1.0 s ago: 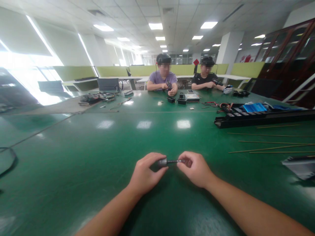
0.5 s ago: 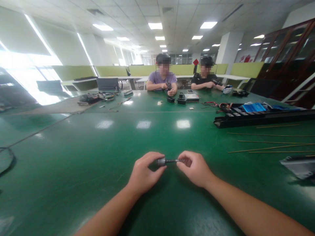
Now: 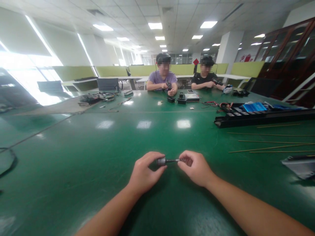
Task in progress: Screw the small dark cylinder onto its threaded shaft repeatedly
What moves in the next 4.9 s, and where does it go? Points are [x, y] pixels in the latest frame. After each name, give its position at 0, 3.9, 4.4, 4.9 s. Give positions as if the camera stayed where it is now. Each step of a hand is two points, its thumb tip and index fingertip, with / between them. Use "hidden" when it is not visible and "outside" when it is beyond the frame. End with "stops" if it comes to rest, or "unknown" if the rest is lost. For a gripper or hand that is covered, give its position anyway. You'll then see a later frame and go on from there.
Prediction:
right hand: [179, 163]/[179, 163] [182, 149]/[177, 158] [182, 149]/[177, 159] [181, 152]/[177, 155]

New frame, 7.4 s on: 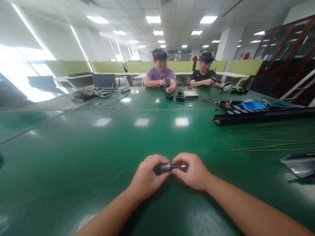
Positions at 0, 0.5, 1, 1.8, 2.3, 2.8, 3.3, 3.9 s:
dark metal cylinder with threaded shaft: [168, 168] [168, 167] [167, 167] [165, 164] [164, 162] [163, 161] stops
left hand: [168, 171]/[168, 165] [167, 171]/[168, 164] [167, 169]/[167, 164] [166, 168]/[165, 162] [166, 166]/[165, 159] [165, 165]/[163, 158] [164, 164]/[164, 158] [163, 163]/[162, 157]
right hand: [175, 171]/[172, 168] [175, 170]/[173, 168] [174, 170]/[173, 168] [174, 167]/[174, 166] [175, 163]/[174, 164] [177, 162]/[176, 162] [178, 161]/[178, 161] [178, 160]/[179, 160]

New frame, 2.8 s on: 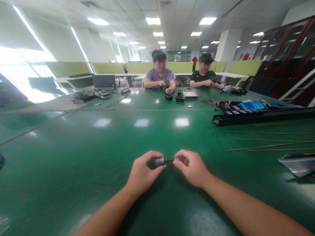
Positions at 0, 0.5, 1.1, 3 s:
dark metal cylinder with threaded shaft: [162, 161] [162, 160] [161, 159] outside
right hand: [176, 162]/[175, 162] [177, 160]/[177, 161] [177, 160]/[178, 160] [167, 177]/[167, 173]

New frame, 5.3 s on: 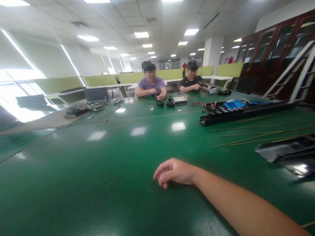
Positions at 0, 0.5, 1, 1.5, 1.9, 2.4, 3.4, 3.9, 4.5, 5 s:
right hand: [159, 182]/[155, 180] [158, 183]/[155, 180] [162, 169]/[157, 161] [169, 175]/[160, 159] [168, 176]/[159, 164] [163, 175]/[159, 168] [163, 174]/[160, 171] stops

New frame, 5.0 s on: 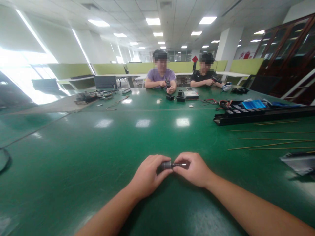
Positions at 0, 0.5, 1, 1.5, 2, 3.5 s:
dark metal cylinder with threaded shaft: [169, 165] [169, 164] [168, 163] [166, 160] [165, 159] [160, 156]
left hand: [170, 171]/[170, 163] [169, 170]/[169, 161] [168, 169]/[168, 160] [167, 166]/[166, 157] [165, 164]/[166, 155] [162, 160]/[161, 153]
right hand: [175, 169]/[174, 168] [175, 167]/[175, 166] [176, 166]/[176, 166] [177, 164]/[177, 163] [177, 161]/[178, 162] [187, 148]/[188, 158]

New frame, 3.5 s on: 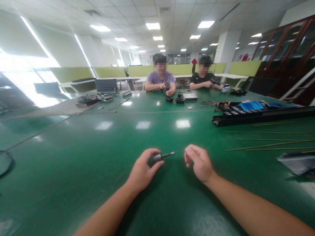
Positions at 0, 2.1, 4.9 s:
left hand: [161, 161]/[160, 154] [174, 183]/[176, 172] unknown
right hand: [185, 149]/[186, 159] [175, 178]/[174, 176] [169, 174]/[168, 174]

